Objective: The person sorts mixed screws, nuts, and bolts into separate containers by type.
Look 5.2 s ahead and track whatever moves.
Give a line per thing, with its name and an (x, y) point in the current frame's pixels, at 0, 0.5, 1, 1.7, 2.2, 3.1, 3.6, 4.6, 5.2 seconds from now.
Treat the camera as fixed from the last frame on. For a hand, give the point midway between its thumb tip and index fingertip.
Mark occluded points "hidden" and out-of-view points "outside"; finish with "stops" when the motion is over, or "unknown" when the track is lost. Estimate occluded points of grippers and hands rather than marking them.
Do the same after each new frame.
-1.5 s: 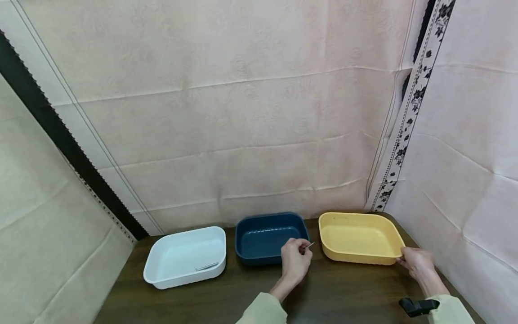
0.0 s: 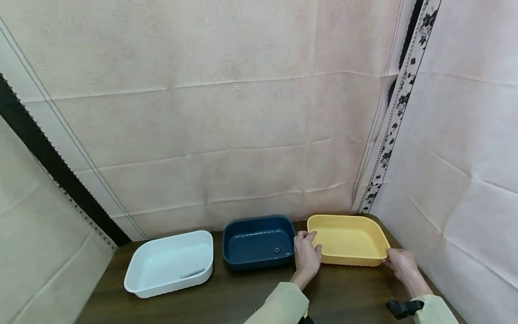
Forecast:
small metal screw: hidden hidden hidden hidden hidden (256, 282) (282, 262) (318, 240) (319, 243)
left hand: (316, 239) (288, 248) (255, 285) (254, 301) (254, 306) (261, 280) (287, 260) (319, 240) (322, 237)

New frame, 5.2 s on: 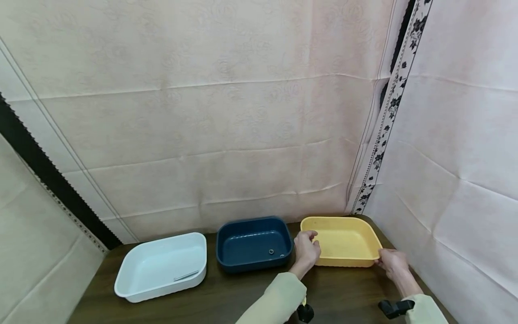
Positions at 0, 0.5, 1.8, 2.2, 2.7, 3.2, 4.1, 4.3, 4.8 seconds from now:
small metal screw: (255, 313) (255, 313) (255, 313) (255, 313) (255, 313) (268, 292) (291, 255) (299, 248) (312, 239)
left hand: (316, 238) (305, 240) (258, 300) (257, 305) (257, 309) (256, 311) (292, 256) (299, 250) (314, 241)

